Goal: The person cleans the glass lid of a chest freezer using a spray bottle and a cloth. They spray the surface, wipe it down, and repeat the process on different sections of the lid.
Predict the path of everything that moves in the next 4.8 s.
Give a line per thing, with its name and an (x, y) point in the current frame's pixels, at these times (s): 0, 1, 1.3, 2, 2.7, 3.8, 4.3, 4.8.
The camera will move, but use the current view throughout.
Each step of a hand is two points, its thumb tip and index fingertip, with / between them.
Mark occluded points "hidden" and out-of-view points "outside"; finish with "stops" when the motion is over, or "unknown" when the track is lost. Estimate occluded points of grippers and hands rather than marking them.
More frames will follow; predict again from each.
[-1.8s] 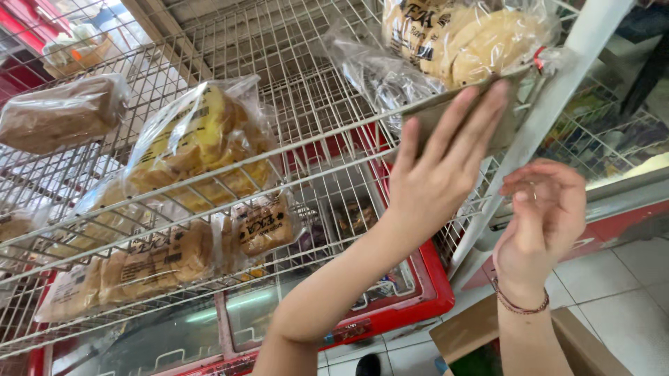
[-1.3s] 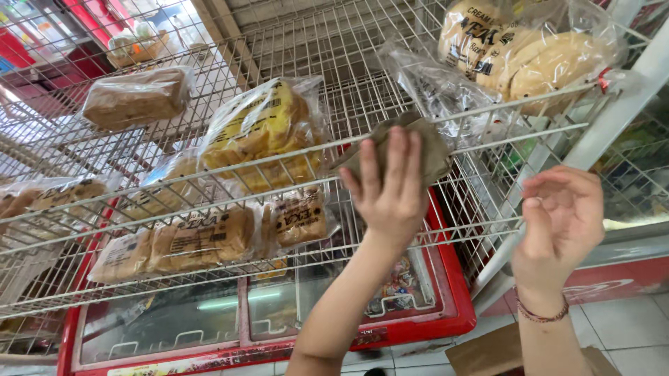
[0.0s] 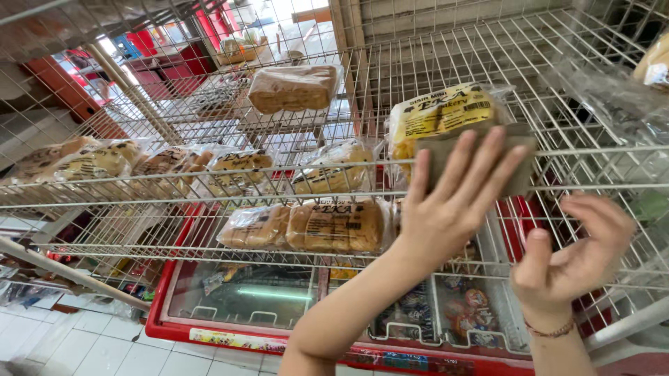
folded olive-brown cleaning cloth: (475, 162) (202, 174) (201, 172) (153, 181) (111, 189) outside outside (32, 262)
left hand: (497, 176)/(519, 144) (224, 185)/(209, 157) (218, 181)/(207, 154) (173, 193)/(152, 168) (127, 204)/(120, 178) (0, 208)/outside outside (45, 267)/(35, 251)
right hand: (544, 222)/(567, 204) (304, 219)/(325, 155) (240, 214)/(262, 156) (187, 226)/(209, 169) (103, 231)/(122, 182) outside outside outside

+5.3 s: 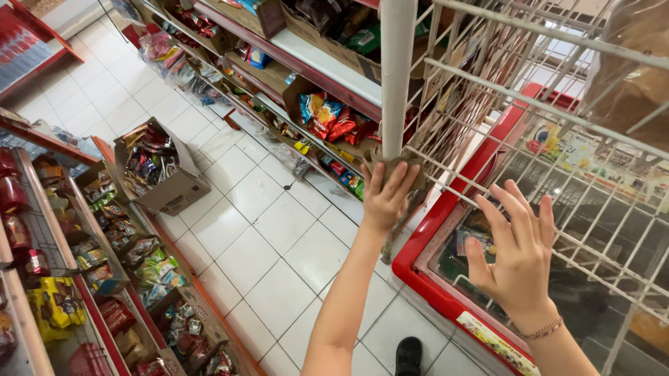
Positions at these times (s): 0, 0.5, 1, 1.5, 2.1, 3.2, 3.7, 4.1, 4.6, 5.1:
folded olive-brown cleaning cloth: (395, 175) (485, 193) (508, 231) (538, 262) (611, 282) outside outside outside outside hidden
left hand: (399, 180)/(418, 165) (482, 211)/(503, 187) (499, 241)/(527, 229) (539, 275)/(577, 271) (630, 314)/outside outside outside outside outside unknown
right hand: (472, 235)/(480, 201) (495, 238)/(529, 194) (553, 269)/(571, 250) (667, 332)/outside outside outside outside outside unknown

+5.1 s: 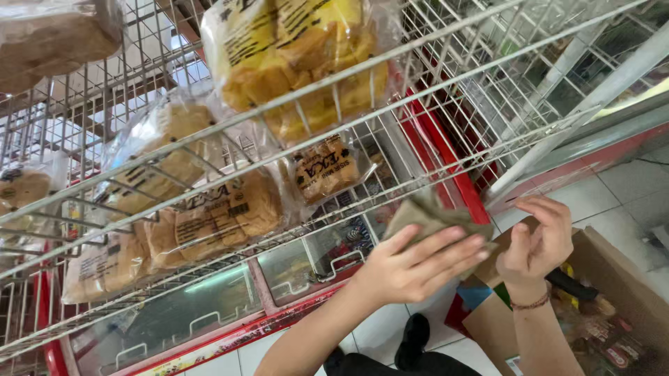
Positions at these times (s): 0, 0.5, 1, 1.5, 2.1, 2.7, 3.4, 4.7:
folded olive-brown cleaning cloth: (437, 232) (409, 190) (516, 149) (559, 135) (552, 148) (431, 225) (415, 219) (356, 222)
left hand: (445, 260)/(474, 246) (425, 192)/(435, 168) (534, 157)/(556, 126) (584, 155)/(609, 122) (558, 166)/(591, 146) (442, 259)/(448, 230) (404, 235)/(425, 224) (370, 231)/(371, 212)
right hand: (520, 218)/(520, 204) (541, 190)/(538, 175) (600, 188)/(593, 176) (639, 200)/(631, 192) (648, 220)/(643, 211) (530, 226)/(526, 220) (483, 254)/(480, 247) (461, 263)/(457, 256)

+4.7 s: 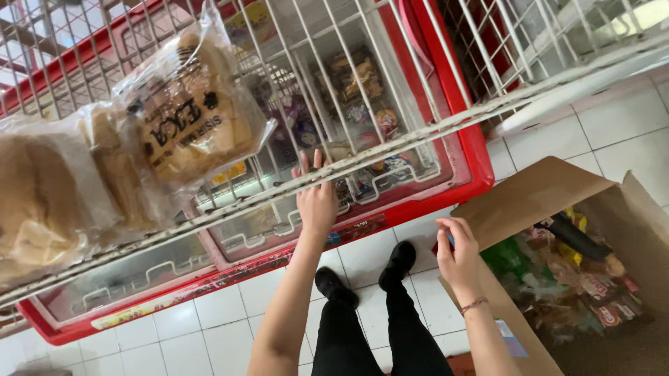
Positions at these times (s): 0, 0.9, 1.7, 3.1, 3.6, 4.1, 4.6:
folded olive-brown cleaning cloth: (314, 172) (329, 222) (255, 235) (432, 203) (392, 215) (213, 275) (129, 246)
left hand: (333, 183)/(333, 159) (330, 242)/(345, 220) (252, 251)/(262, 234) (442, 225)/(455, 210) (397, 236)/(414, 221) (213, 294)/(218, 271) (149, 255)/(131, 240)
right hand: (443, 231)/(439, 223) (358, 240)/(351, 233) (312, 258)/(309, 253) (440, 257)/(437, 247) (423, 247)/(419, 239) (235, 277)/(230, 273) (176, 290)/(173, 285)

